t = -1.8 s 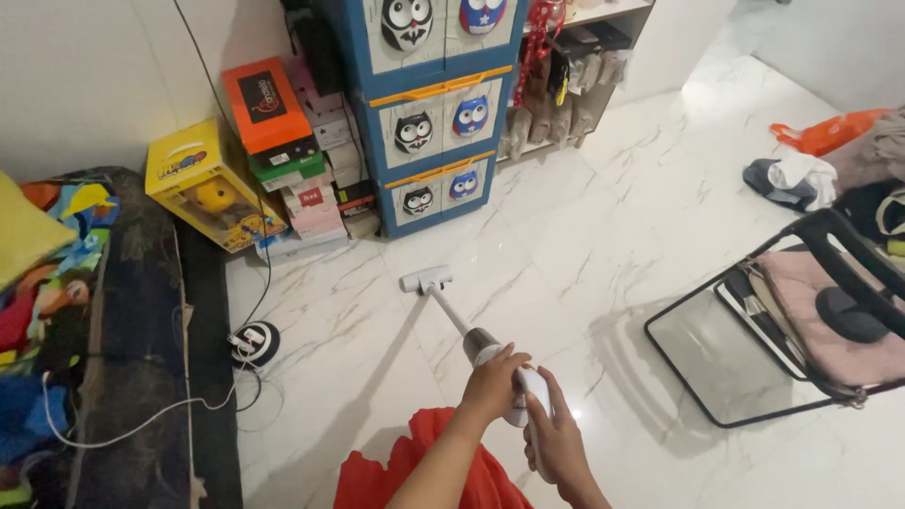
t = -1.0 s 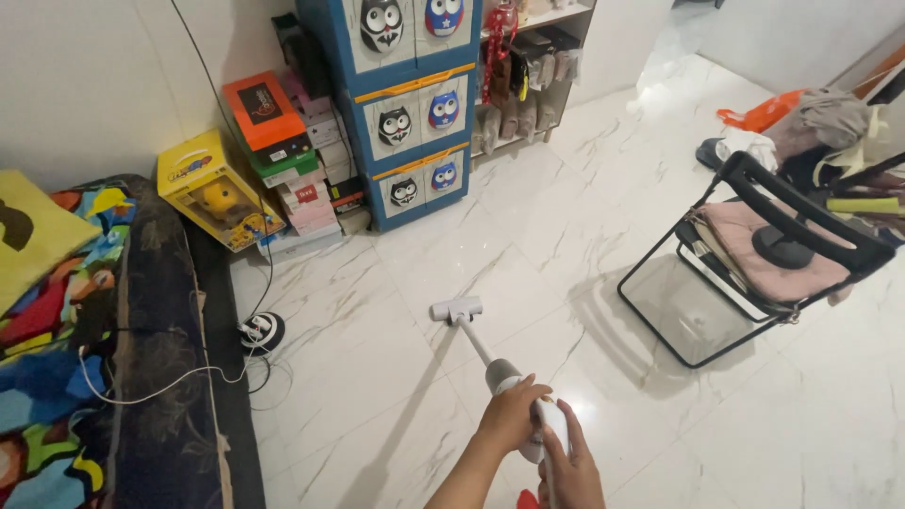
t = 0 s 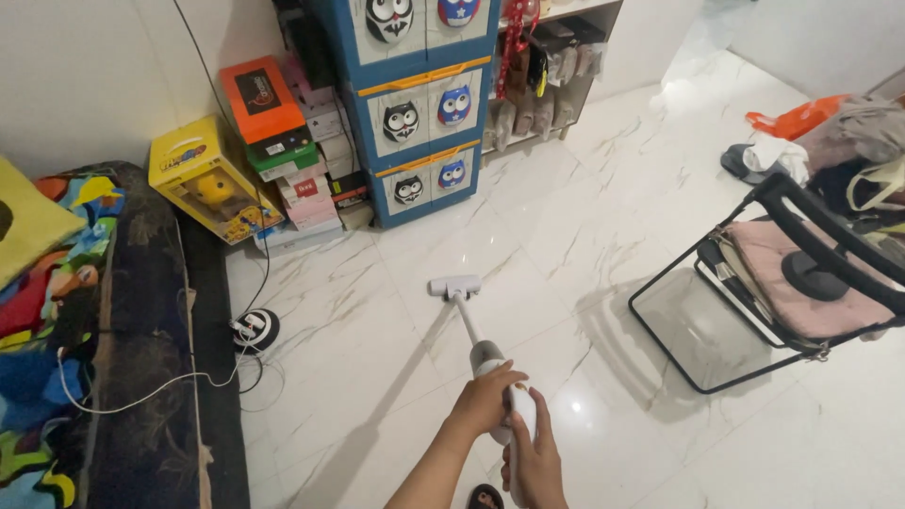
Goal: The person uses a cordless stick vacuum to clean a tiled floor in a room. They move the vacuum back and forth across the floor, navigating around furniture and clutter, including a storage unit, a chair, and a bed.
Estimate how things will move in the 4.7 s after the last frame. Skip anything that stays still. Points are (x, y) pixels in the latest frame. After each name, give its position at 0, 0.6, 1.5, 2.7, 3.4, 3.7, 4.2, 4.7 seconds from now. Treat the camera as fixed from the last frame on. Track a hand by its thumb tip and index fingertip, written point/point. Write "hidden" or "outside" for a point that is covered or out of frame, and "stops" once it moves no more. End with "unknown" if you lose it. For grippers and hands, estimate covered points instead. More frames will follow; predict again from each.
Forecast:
white cordless stick vacuum: (485, 353) (467, 235) (452, 201) (515, 379) (521, 214) (542, 165) (572, 103) (572, 64)
left hand: (502, 405)/(526, 380) (487, 278)/(506, 264) (475, 243)/(492, 229) (534, 436)/(560, 421) (530, 258)/(553, 252) (549, 206)/(569, 200) (576, 145)/(592, 135) (576, 101)/(592, 94)
right hand: (518, 411)/(529, 387) (496, 261)/(506, 255) (475, 216)/(487, 212) (545, 455)/(563, 432) (538, 238)/(553, 236) (560, 179)/(571, 181) (595, 100)/(599, 106) (593, 60)/(597, 67)

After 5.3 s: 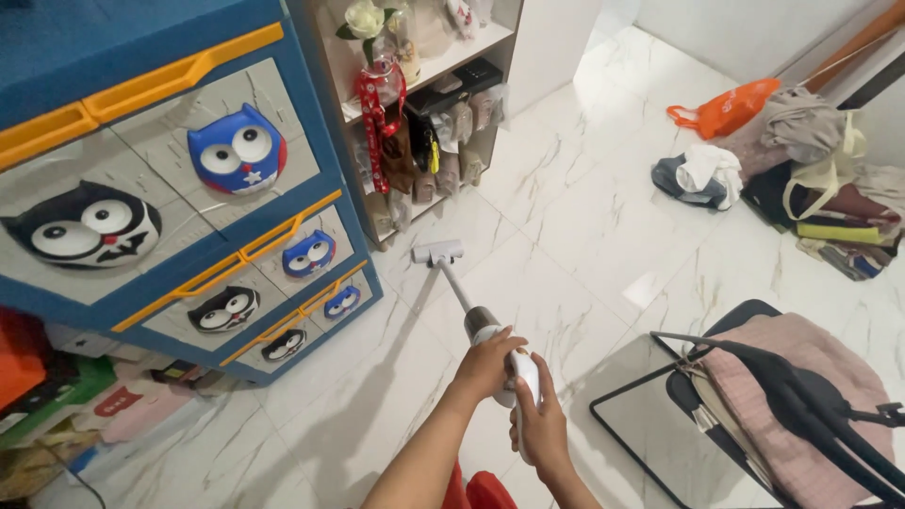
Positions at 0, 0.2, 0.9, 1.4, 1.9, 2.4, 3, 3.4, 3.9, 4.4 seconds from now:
white cordless stick vacuum: (479, 320) (506, 389) outside (554, 447) (543, 293) (536, 231) (559, 209) (546, 285) (504, 384) (527, 335)
left hand: (505, 371)/(524, 344) (541, 435)/(555, 409) outside (566, 490)/(595, 462) (551, 333)/(577, 310) (545, 276)/(566, 250) (575, 252)/(588, 233) (569, 323)/(585, 306) (531, 424)/(553, 409) (558, 380)/(570, 361)
right hand: (523, 379)/(531, 354) (562, 470)/(569, 433) outside outside/(616, 502) (584, 332)/(593, 318) (572, 257)/(579, 248) (605, 236)/(604, 226) (593, 326)/(599, 306) (545, 454)/(557, 424) (563, 394)/(576, 368)

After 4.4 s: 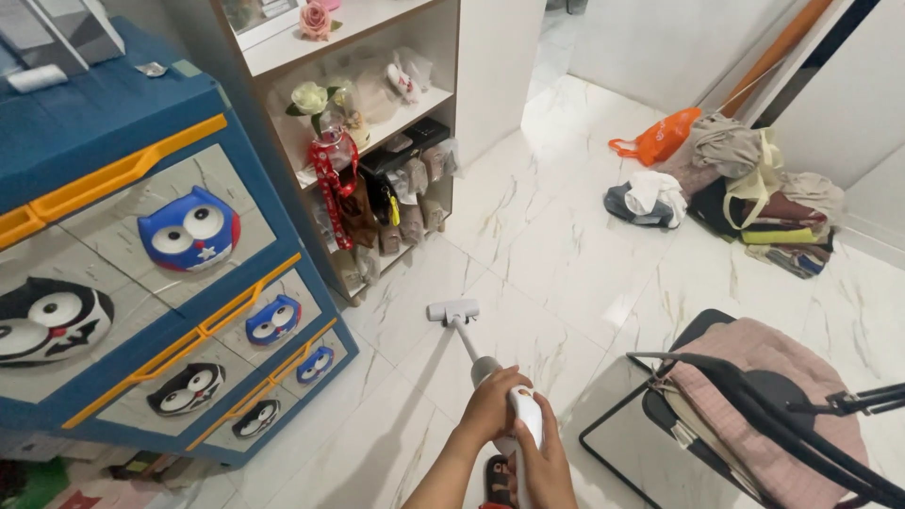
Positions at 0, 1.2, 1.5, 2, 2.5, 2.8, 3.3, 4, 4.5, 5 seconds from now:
white cordless stick vacuum: (485, 369) (520, 290) (524, 308) (529, 398) (545, 476) (539, 452) (520, 342) (503, 294) (493, 345) (447, 464)
left hand: (521, 409)/(530, 389) (537, 326)/(549, 310) (542, 342)/(558, 326) (560, 439)/(569, 416) outside/(586, 491) (563, 502)/(580, 471) (536, 385)/(556, 361) (522, 346)/(538, 322) (515, 405)/(533, 373) outside/(497, 487)
right hand: (520, 421)/(532, 395) (557, 322)/(557, 307) (565, 344)/(567, 325) (578, 464)/(580, 431) outside outside/(594, 497) (564, 384)/(569, 364) (541, 330)/(545, 319) (528, 399)/(538, 377) outside

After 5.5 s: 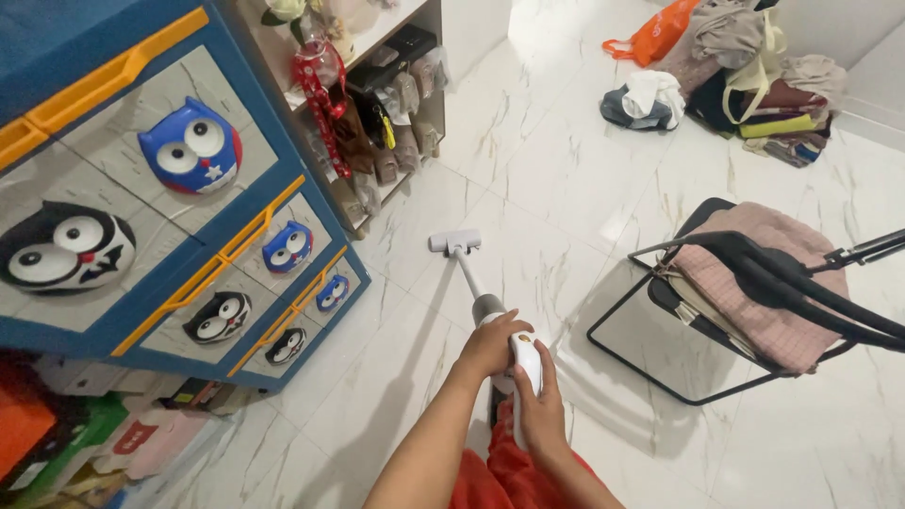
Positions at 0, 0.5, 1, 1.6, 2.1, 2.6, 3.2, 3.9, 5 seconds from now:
white cordless stick vacuum: (486, 307) (493, 190) (493, 129) (481, 172) (461, 278) (456, 279) (461, 196) (465, 221) (444, 319)
left hand: (512, 349)/(532, 333) (505, 232)/(526, 220) (473, 202)/(463, 198) (502, 213)/(493, 204) (482, 334)/(486, 338) (473, 325)/(487, 336) (474, 227)/(490, 248) (484, 251)/(497, 271) (447, 360)/(465, 378)
right hand: (520, 366)/(532, 342) (517, 224)/(529, 213) (517, 160)/(526, 155) (498, 202)/(512, 198) (473, 313)/(480, 297) (489, 293)/(496, 285) (461, 196)/(463, 234) (480, 228)/(467, 259) (459, 314)/(458, 324)

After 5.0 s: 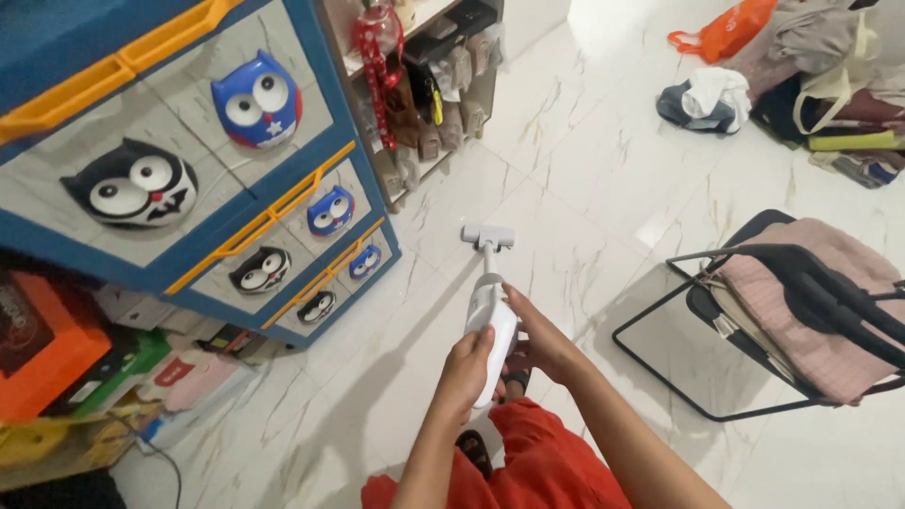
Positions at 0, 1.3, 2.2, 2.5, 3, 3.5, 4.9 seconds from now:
white cordless stick vacuum: (489, 287) (534, 133) (494, 306) (489, 306) (516, 194) (534, 92) (505, 226)
left hand: (488, 326)/(503, 348) (539, 161)/(552, 188) (496, 349)/(508, 377) (488, 341)/(502, 364) (522, 225)/(533, 246) (538, 113)/(550, 138) (512, 268)/(517, 285)
right hand: (507, 282)/(500, 295) (528, 160)/(529, 147) (498, 339)/(498, 302) (486, 338)/(489, 296) (509, 222)/(520, 204) (525, 117)/(531, 111) (513, 253)/(507, 234)

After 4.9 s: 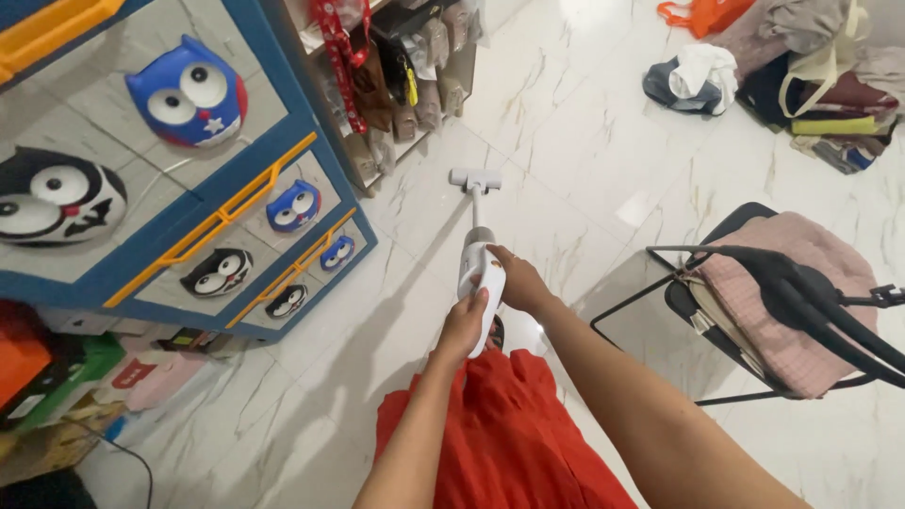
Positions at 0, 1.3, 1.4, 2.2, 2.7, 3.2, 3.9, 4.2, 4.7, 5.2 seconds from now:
white cordless stick vacuum: (479, 240) (486, 189) (492, 170) (504, 103) (470, 169) (416, 265) (424, 238) (457, 182) (508, 92) (521, 44)
left hand: (487, 289)/(492, 304) (493, 246)/(497, 274) (498, 226)/(501, 253) (507, 151)/(514, 180) (468, 219)/(476, 253) (399, 329)/(410, 359) (410, 296)/(422, 321) (447, 226)/(463, 258) (511, 130)/(518, 160) (523, 78)/(530, 107)
right hand: (488, 272)/(482, 248) (494, 236)/(491, 206) (502, 213)/(497, 187) (494, 150)/(506, 130) (459, 224)/(476, 197) (404, 321)/(426, 286) (409, 292)/(432, 260) (452, 249)/(464, 209) (499, 143)/(511, 121) (510, 91)/(521, 73)

